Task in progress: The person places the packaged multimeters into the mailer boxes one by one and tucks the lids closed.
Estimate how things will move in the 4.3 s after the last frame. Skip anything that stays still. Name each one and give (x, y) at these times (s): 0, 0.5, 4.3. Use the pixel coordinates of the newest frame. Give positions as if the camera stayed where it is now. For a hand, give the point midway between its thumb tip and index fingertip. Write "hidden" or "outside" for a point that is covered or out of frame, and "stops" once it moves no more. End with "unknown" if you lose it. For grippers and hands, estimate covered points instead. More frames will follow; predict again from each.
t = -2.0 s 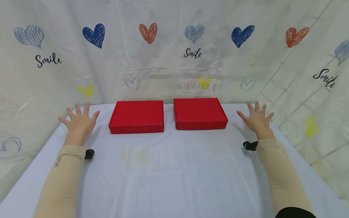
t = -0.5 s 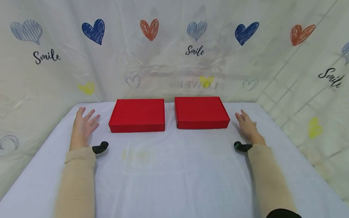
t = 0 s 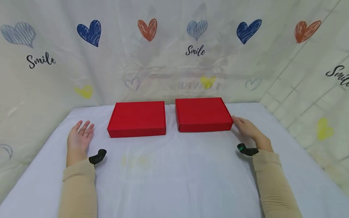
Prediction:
red mailer box: (203, 114) (204, 114) (210, 102)
left hand: (84, 121) (90, 121) (108, 119)

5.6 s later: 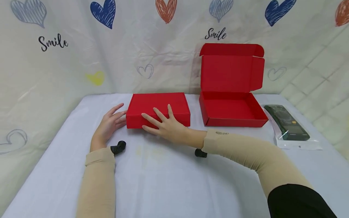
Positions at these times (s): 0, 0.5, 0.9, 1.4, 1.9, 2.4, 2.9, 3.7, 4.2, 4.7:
red mailer box: (158, 110) (157, 112) (158, 94) stops
bagged orange multimeter: hidden (157, 111) (157, 111) (157, 108) (163, 91) (191, 158) (195, 156) (195, 159) (190, 155) (188, 154)
left hand: (127, 107) (126, 108) (132, 111) (135, 112) (136, 116) (137, 117) (138, 120) (137, 115) (135, 113) (132, 112)
right hand: (157, 131) (162, 104) unknown

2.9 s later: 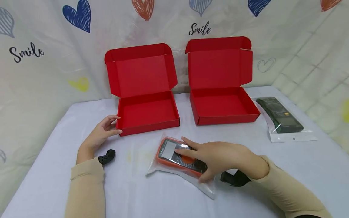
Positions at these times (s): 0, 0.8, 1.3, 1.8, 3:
bagged orange multimeter: (183, 159) (185, 161) (180, 158) (177, 157) (177, 153)
left hand: (125, 125) (123, 119) (121, 118) (118, 117) unknown
right hand: (189, 166) (218, 124) (193, 172) (190, 167) (296, 74)

